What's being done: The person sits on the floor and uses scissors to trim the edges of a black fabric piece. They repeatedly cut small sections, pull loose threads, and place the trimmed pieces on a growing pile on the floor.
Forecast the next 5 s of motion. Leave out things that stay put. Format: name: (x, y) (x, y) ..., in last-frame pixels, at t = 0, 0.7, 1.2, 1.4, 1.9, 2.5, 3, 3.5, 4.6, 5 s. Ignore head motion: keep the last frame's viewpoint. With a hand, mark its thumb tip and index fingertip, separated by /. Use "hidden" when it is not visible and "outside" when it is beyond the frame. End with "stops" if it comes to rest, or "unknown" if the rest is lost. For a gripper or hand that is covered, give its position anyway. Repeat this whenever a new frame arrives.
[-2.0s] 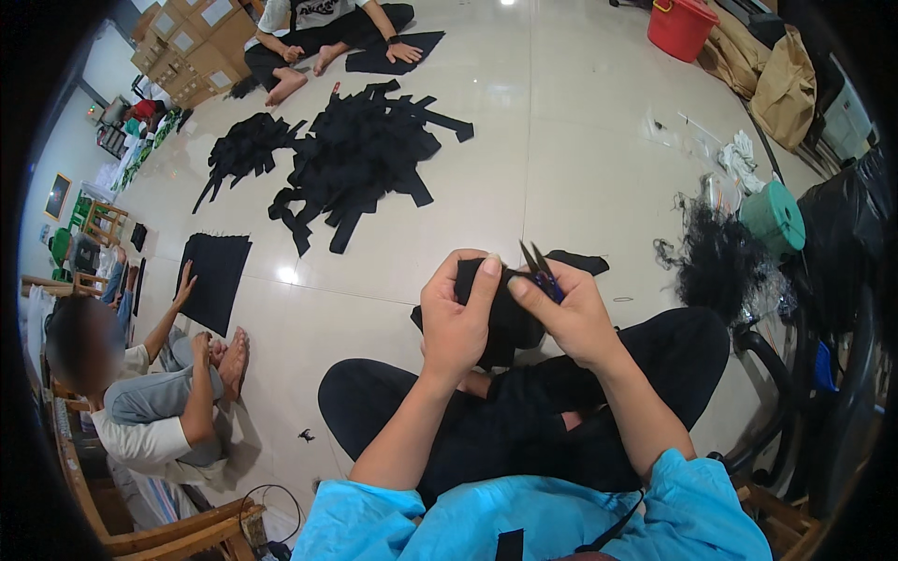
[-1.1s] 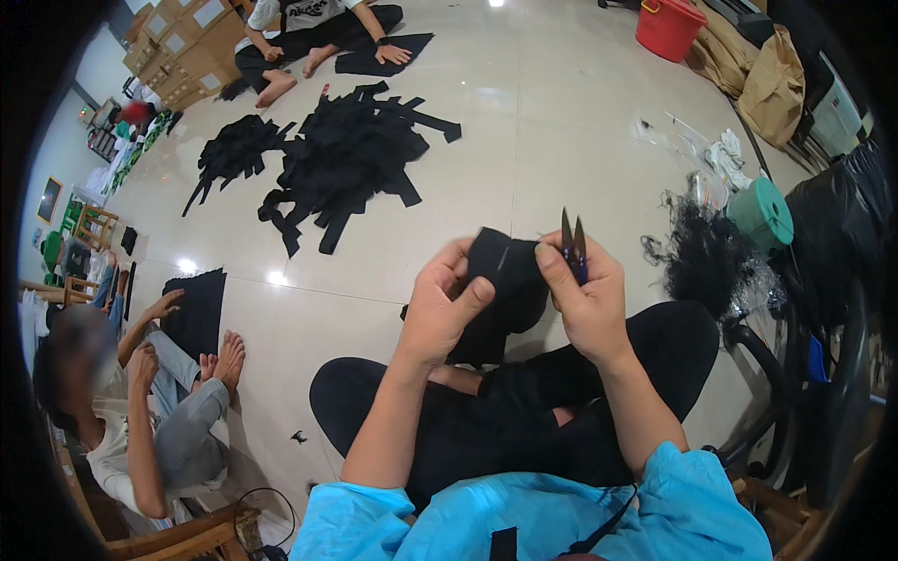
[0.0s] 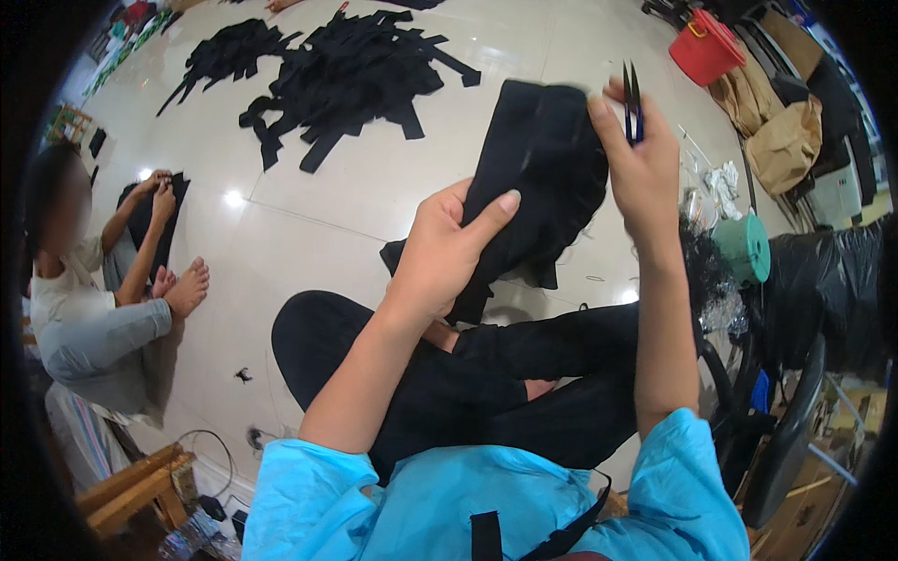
black fabric piece: (536, 182) (494, 229) (495, 233) (496, 237) (498, 241) (502, 239) (566, 224) (582, 224) (517, 238) (513, 242)
blue thread snips: (633, 105) (537, 238) (537, 236) (537, 234) (538, 237) (566, 215) (668, 200) (673, 193) (533, 237) (537, 237)
left hand: (521, 200)/(525, 194) (505, 186)/(515, 195) (506, 187)/(516, 196) (507, 189)/(517, 197) (512, 196)/(520, 202) (536, 223)/(527, 200) (537, 232)/(525, 223) (548, 278)/(530, 274) (502, 196)/(516, 199) (510, 202)/(522, 209)
right hand: (614, 98)/(610, 91) (553, 207)/(517, 244) (554, 208)/(516, 245) (554, 207)/(517, 244) (550, 208)/(522, 243) (536, 215)/(526, 227) (643, 181)/(633, 198) (657, 171)/(642, 182) (545, 211)/(512, 249) (544, 211)/(521, 247)

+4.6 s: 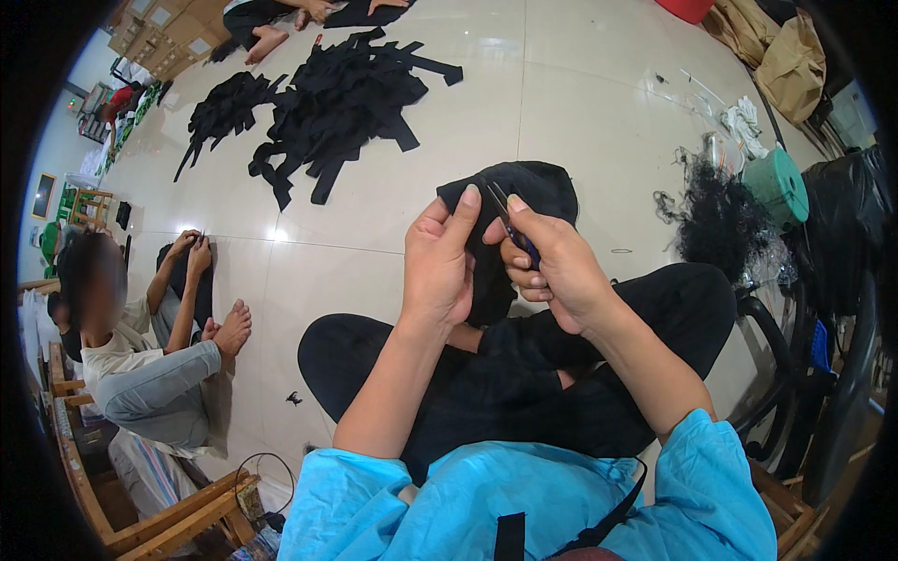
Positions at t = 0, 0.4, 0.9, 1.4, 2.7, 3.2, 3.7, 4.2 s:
black fabric piece: (498, 231) (495, 236) (492, 251) (533, 191) (489, 238) (491, 240) (487, 244) (538, 226)
blue thread snips: (512, 227) (516, 226) (529, 203) (649, 113) (509, 227) (513, 226) (540, 207) (597, 158)
left hand: (471, 193)/(489, 192) (481, 197)/(499, 201) (488, 198)/(495, 192) (522, 217)/(513, 204) (468, 185)/(485, 190) (481, 188)/(494, 196) (460, 183)/(474, 179) (522, 222)/(511, 217)
right hand: (517, 197)/(494, 244) (517, 198)/(503, 240) (499, 216)/(505, 207) (589, 107)/(584, 121) (520, 198)/(492, 241) (517, 200)/(503, 238) (500, 210)/(514, 188) (578, 152)/(575, 176)

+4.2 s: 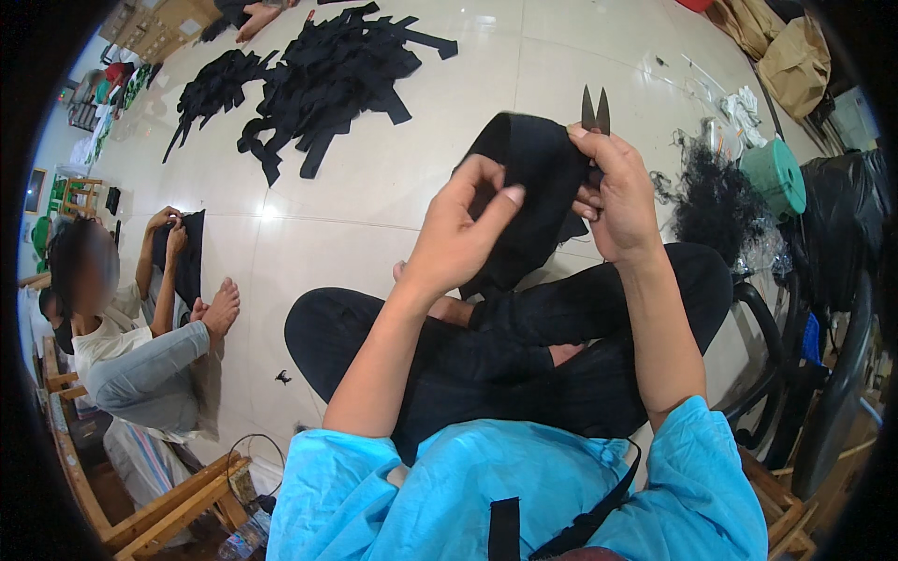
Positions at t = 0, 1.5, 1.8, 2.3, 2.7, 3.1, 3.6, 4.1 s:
black fabric piece: (533, 196) (470, 206) (471, 207) (470, 209) (466, 207) (489, 217) (508, 201) (495, 209)
blue thread snips: (596, 129) (511, 205) (510, 205) (510, 203) (528, 200) (557, 169) (527, 243) (519, 280)
left hand: (517, 192)/(505, 187) (463, 160)/(446, 141) (464, 160)/(445, 142) (464, 159)/(443, 142) (459, 158)/(441, 141) (482, 172)/(471, 146) (462, 154)/(508, 177) (445, 138)/(468, 147)
right hand: (577, 122)/(573, 146) (503, 179)/(492, 227) (505, 178)/(496, 228) (503, 178)/(498, 228) (527, 166)/(510, 222) (522, 178)/(515, 162) (498, 284)/(487, 272) (527, 343)/(503, 322)

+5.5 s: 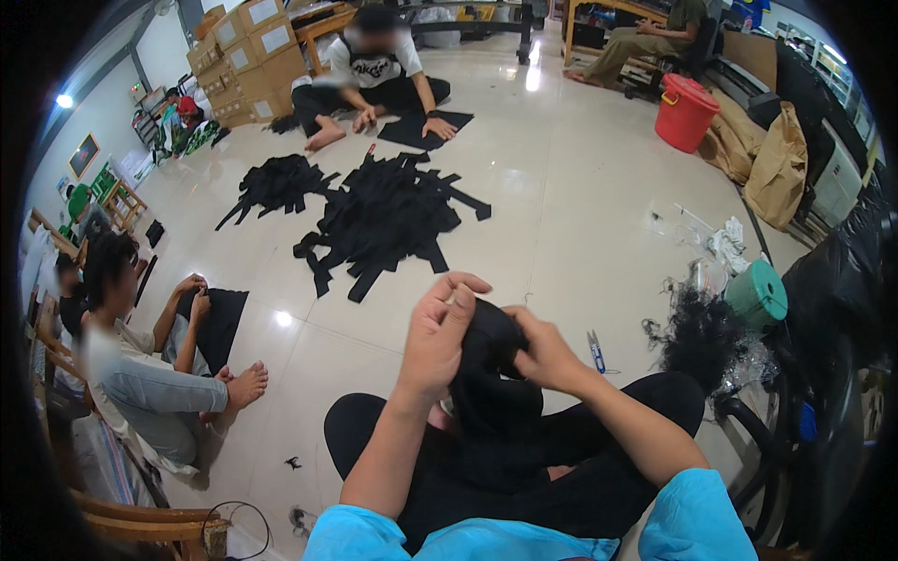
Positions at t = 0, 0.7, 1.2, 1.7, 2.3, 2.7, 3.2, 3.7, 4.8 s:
black fabric piece: (494, 372) (533, 360) (506, 366) (514, 363) (520, 361) (525, 364) stops
left hand: (453, 284)/(470, 282) (516, 338)/(528, 302) (503, 311)/(495, 327) (518, 318)/(518, 330) (511, 307)/(513, 321) (520, 312)/(523, 321) (524, 317)/(526, 326) stops
right hand: (510, 349)/(500, 311) (545, 313)/(530, 310) (512, 354)/(515, 335) (525, 334)/(529, 331) (532, 323)/(529, 328) (536, 327)/(530, 329) (534, 329)/(529, 333) (539, 325)/(534, 332) (541, 325)/(533, 330)

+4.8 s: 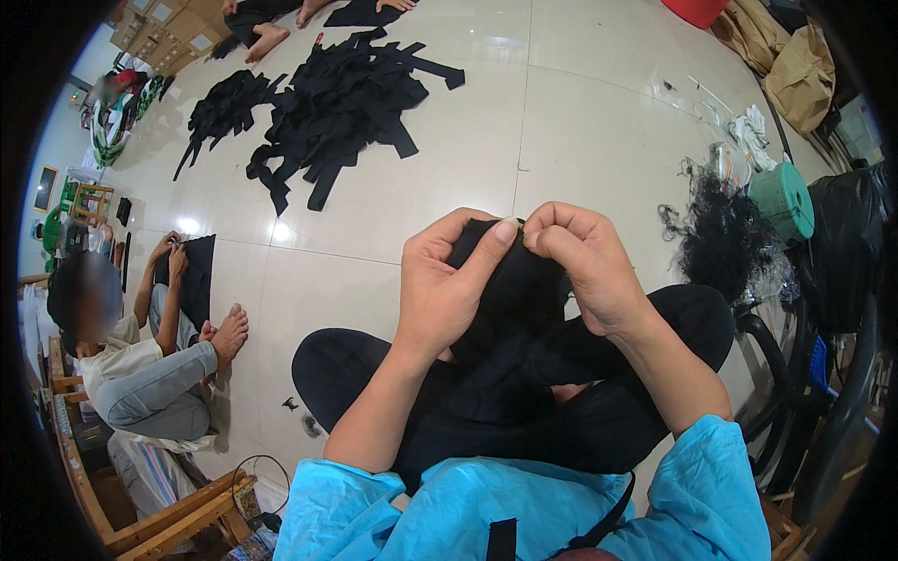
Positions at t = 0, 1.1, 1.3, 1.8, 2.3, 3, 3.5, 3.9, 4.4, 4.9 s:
left hand: (511, 228)/(516, 234) (487, 219)/(489, 229) (487, 215)/(489, 223) (509, 228)/(507, 235) (513, 233)/(511, 237) (510, 227)/(514, 241) (515, 235)/(512, 242) (515, 232)/(515, 242) (515, 234)/(515, 243) (528, 244)/(528, 253)

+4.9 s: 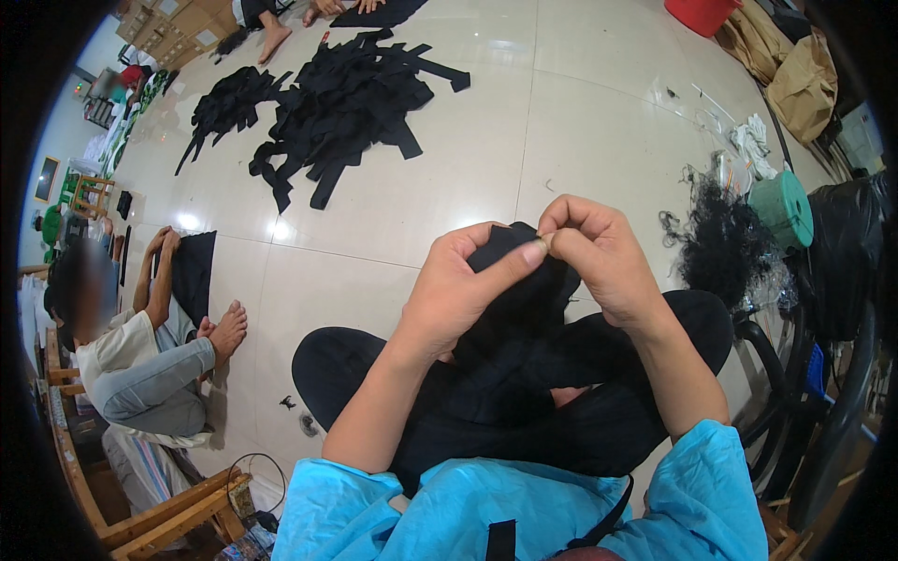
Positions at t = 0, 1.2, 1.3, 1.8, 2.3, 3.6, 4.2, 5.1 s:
loose black thread: (546, 236) (561, 216) (568, 214) hidden hidden (623, 204) hidden hidden
left hand: (533, 246)/(533, 255) (528, 238)/(533, 246) (534, 244)/(535, 256) (542, 258)/(534, 264) (527, 253)/(523, 251) (535, 266)/(528, 260) (542, 290)/(530, 274) (532, 293)/(522, 286)
right hand: (549, 239)/(543, 243) (581, 191)/(573, 196) (591, 182)/(584, 185) (605, 168)/(601, 172) (566, 253)/(592, 247) (655, 172)/(668, 200) (568, 213)/(560, 201) (594, 218)/(633, 241)

